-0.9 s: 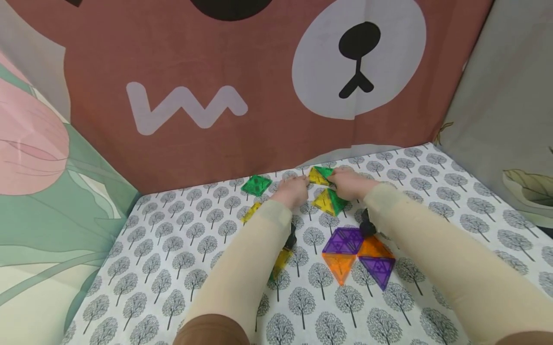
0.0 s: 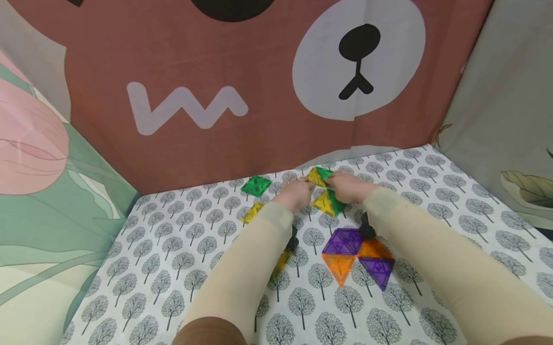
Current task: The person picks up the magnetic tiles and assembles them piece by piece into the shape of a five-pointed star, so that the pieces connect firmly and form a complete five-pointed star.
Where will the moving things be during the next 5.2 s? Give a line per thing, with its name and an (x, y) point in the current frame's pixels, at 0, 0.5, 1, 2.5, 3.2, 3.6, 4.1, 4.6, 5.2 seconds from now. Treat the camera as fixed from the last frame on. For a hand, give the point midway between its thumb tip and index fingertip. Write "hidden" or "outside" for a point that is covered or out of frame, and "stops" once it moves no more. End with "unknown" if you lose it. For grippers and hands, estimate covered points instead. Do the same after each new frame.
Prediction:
purple and orange magnetic tile assembly: (357, 255) (357, 255) (357, 255) (357, 255) (357, 255) (357, 255) (353, 276) stops
left hand: (313, 187) (313, 187) (324, 203) (311, 268) (310, 268) (310, 266) (308, 265) (315, 267) (325, 267)
right hand: (334, 184) (335, 184) (353, 195) (404, 263) (405, 268) (404, 265) (403, 261) (392, 266) (382, 273)

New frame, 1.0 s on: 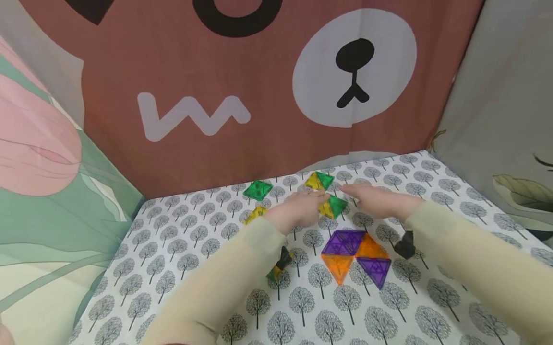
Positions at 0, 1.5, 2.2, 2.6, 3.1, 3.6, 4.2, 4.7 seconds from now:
purple and orange magnetic tile assembly: (355, 256) (355, 256) (355, 256) (355, 256) (349, 272) stops
left hand: (323, 205) (310, 266) (309, 265) (309, 264) (307, 263) (314, 265) (323, 266) (323, 263)
right hand: (351, 197) (399, 261) (399, 266) (399, 263) (398, 260) (388, 265) (379, 271) (377, 271)

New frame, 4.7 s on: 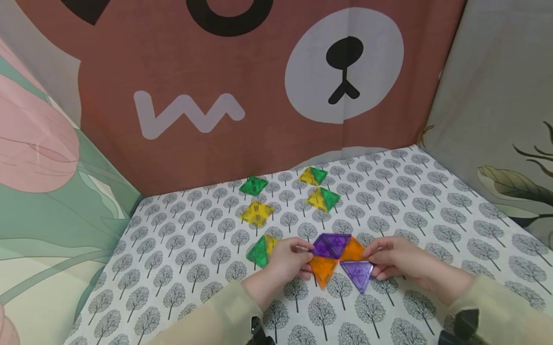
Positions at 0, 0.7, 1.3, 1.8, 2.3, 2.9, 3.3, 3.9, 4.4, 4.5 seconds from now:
purple and orange magnetic tile assembly: (340, 259) (341, 259) (341, 257) (339, 257) (337, 258) (335, 258) (335, 258) (335, 260) (327, 268) (327, 268)

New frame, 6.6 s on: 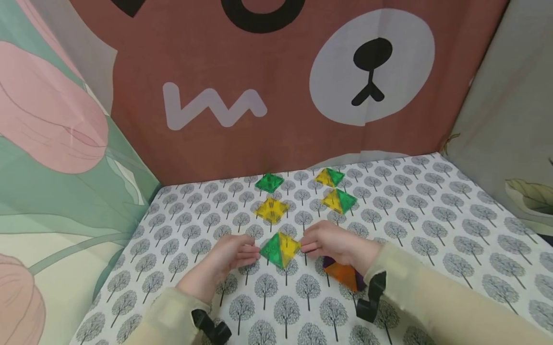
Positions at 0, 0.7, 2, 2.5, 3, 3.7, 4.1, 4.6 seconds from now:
green and yellow magnetic tile pair: (280, 249) (278, 252) (310, 238) (341, 231) (349, 230) stops
left hand: (256, 242) (264, 252) (293, 234) (324, 226) (331, 227) (332, 231) stops
right hand: (306, 237) (299, 244) (331, 229) (360, 224) (365, 226) (364, 229) stops

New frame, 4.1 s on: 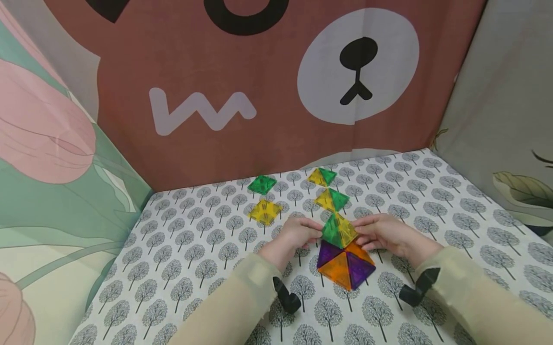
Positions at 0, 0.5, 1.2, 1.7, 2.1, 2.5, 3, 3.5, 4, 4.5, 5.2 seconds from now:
yellow magnetic tile pair: (265, 212) (265, 212) (265, 212) (265, 212) (265, 212) (265, 212) (265, 212) (265, 212) (264, 219) (267, 228) (277, 237)
left hand: (325, 231) (326, 232) (327, 233) (327, 233) (325, 232) (307, 223) (245, 207) (246, 208) (251, 216) (256, 227) (265, 240)
right hand: (354, 228) (354, 229) (353, 229) (354, 229) (349, 225) (344, 210) (303, 201) (283, 201) (286, 206) (281, 218) (291, 225)

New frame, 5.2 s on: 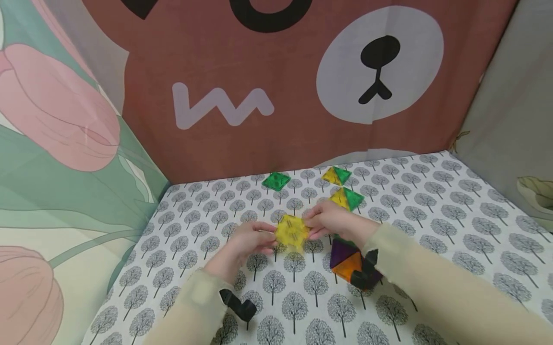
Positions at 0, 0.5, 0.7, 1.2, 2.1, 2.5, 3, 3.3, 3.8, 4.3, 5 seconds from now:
purple and orange magnetic tile assembly: (350, 263) (350, 263) (350, 263) (350, 263) (350, 263) (350, 263) (350, 263) (350, 263) (350, 263) (363, 261) (354, 255)
green and yellow magnetic tile pair: (354, 234) (354, 234) (354, 234) (354, 234) (354, 234) (354, 234) (354, 234) (354, 234) (354, 234) (350, 230) (323, 238)
yellow magnetic tile pair: (292, 233) (323, 241) (330, 242) (333, 243) (333, 247) (333, 247) (333, 248) (334, 250) (334, 249) (333, 251) (330, 265)
left hand: (279, 235) (310, 249) (319, 255) (327, 261) (329, 263) (329, 263) (330, 263) (329, 263) (329, 263) (329, 265) (339, 291)
right hand: (306, 222) (333, 222) (337, 221) (335, 222) (331, 226) (328, 225) (328, 227) (330, 221) (385, 242) (404, 258) (383, 227)

